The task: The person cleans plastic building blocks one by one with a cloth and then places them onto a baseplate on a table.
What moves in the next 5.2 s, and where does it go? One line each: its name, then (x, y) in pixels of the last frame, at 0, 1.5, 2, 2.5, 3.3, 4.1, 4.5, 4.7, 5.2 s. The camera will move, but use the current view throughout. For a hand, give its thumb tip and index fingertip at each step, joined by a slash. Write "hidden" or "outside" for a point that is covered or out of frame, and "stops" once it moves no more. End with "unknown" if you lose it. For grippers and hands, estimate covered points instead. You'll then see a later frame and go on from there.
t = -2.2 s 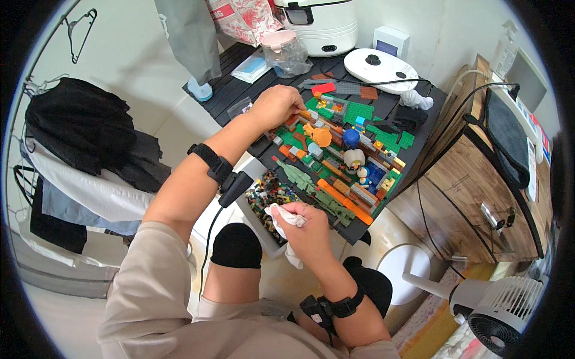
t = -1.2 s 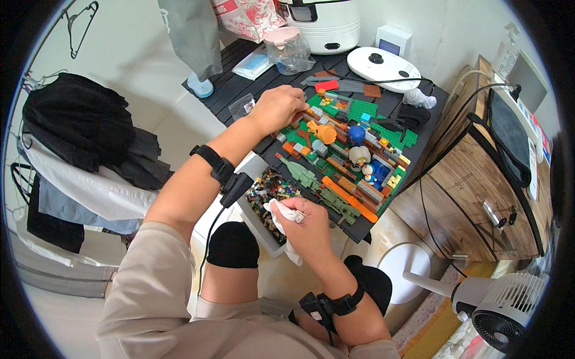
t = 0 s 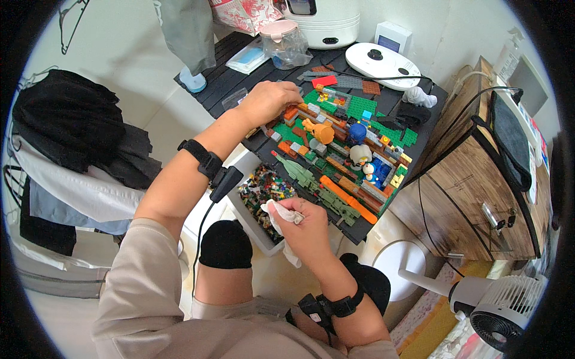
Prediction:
orange-brown narrow block: hidden (303, 104) (307, 105) (305, 100) (297, 100) (292, 103) stops

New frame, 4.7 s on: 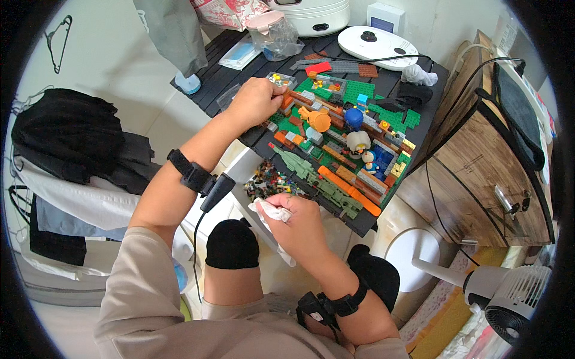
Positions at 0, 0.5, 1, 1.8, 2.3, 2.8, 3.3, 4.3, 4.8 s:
left hand: (282, 98)/(285, 88) (284, 98)/(284, 92) (282, 102)/(284, 90) (283, 101)/(283, 91) (286, 98)/(282, 91) (283, 98)/(279, 91) (284, 98)/(280, 95) (275, 86)/(275, 83) (199, 148)/(205, 159)

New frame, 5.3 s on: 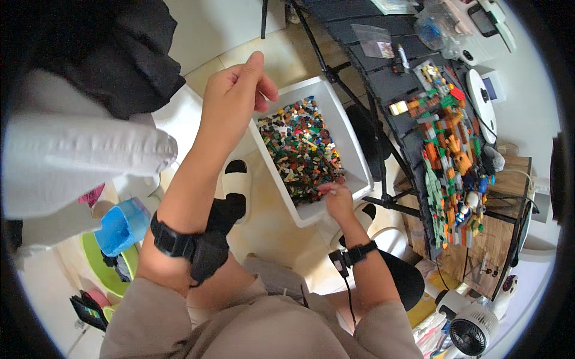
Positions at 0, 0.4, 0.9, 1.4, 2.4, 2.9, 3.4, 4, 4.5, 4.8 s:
white cloth: (331, 190) (288, 148) hidden hidden hidden (313, 156) (376, 230) (409, 211) (415, 215) (401, 210)
green and dark gray flat block: hidden hidden hidden hidden hidden hidden (359, 179) (402, 181) (397, 185) (397, 180)
left hand: (264, 58)/(271, 96) (223, 73)/(229, 77) (218, 73)/(225, 77) (226, 74)/(232, 78) (261, 74)/(268, 78) (275, 85)/(277, 86) (360, 170)/(360, 167) (404, 178)/(408, 170) (407, 179)/(412, 178) (400, 173)/(402, 179)
right hand: (326, 191)/(320, 187) (286, 148)/(289, 149) (281, 133)/(281, 132) (282, 136)/(284, 136) (271, 158)/(277, 153) (296, 136)/(294, 136) (368, 190)/(353, 187) (429, 196)/(437, 180) (427, 194)/(430, 182) (409, 192)/(416, 177)

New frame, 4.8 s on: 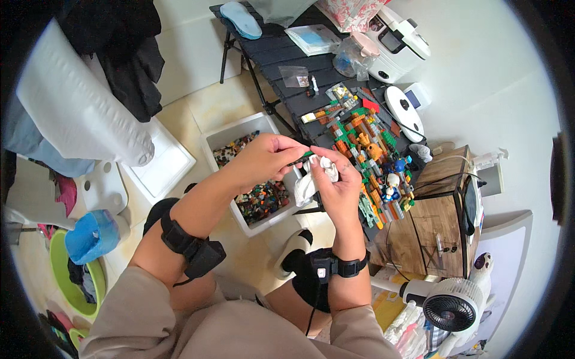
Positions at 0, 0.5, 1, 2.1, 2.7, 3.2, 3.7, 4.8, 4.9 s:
white cloth: (312, 178) (317, 178) (314, 182) (323, 186) (310, 186) (326, 197) (321, 185) (335, 184) (333, 186)
green and dark gray flat block: (304, 156) (313, 160) (307, 158) (293, 166) (305, 162) (315, 162) (306, 163) (314, 159) (315, 151)
left hand: (303, 149)/(310, 158) (311, 155)/(316, 163) (304, 149)/(311, 154) (294, 161)/(298, 168) (303, 165)/(313, 166) (307, 166)/(321, 151) (306, 155)/(316, 153) (312, 150)/(323, 148) (311, 149)/(322, 146)
right hand: (315, 164)/(317, 151) (322, 160)/(321, 157) (319, 163)/(317, 150) (322, 167)/(319, 163) (310, 168)/(310, 163) (329, 165)/(320, 158) (322, 165)/(321, 159) (343, 164)/(337, 155) (343, 165)/(338, 153)

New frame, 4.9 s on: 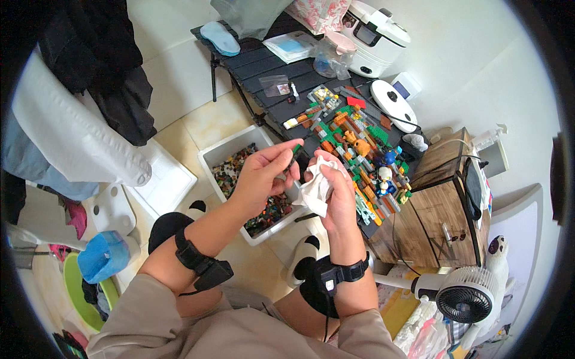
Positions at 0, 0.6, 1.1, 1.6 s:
white cloth: (317, 186) (306, 179) (297, 177) (302, 187)
green and dark gray flat block: (295, 154) (281, 152) (272, 131) (283, 155)
left hand: (289, 152)/(302, 148) (275, 146)/(283, 149) (267, 133)/(275, 129) (280, 147)/(292, 149)
right hand: (324, 164)/(319, 154) (315, 164)/(321, 165) (312, 176)/(314, 158) (320, 169)/(317, 161)

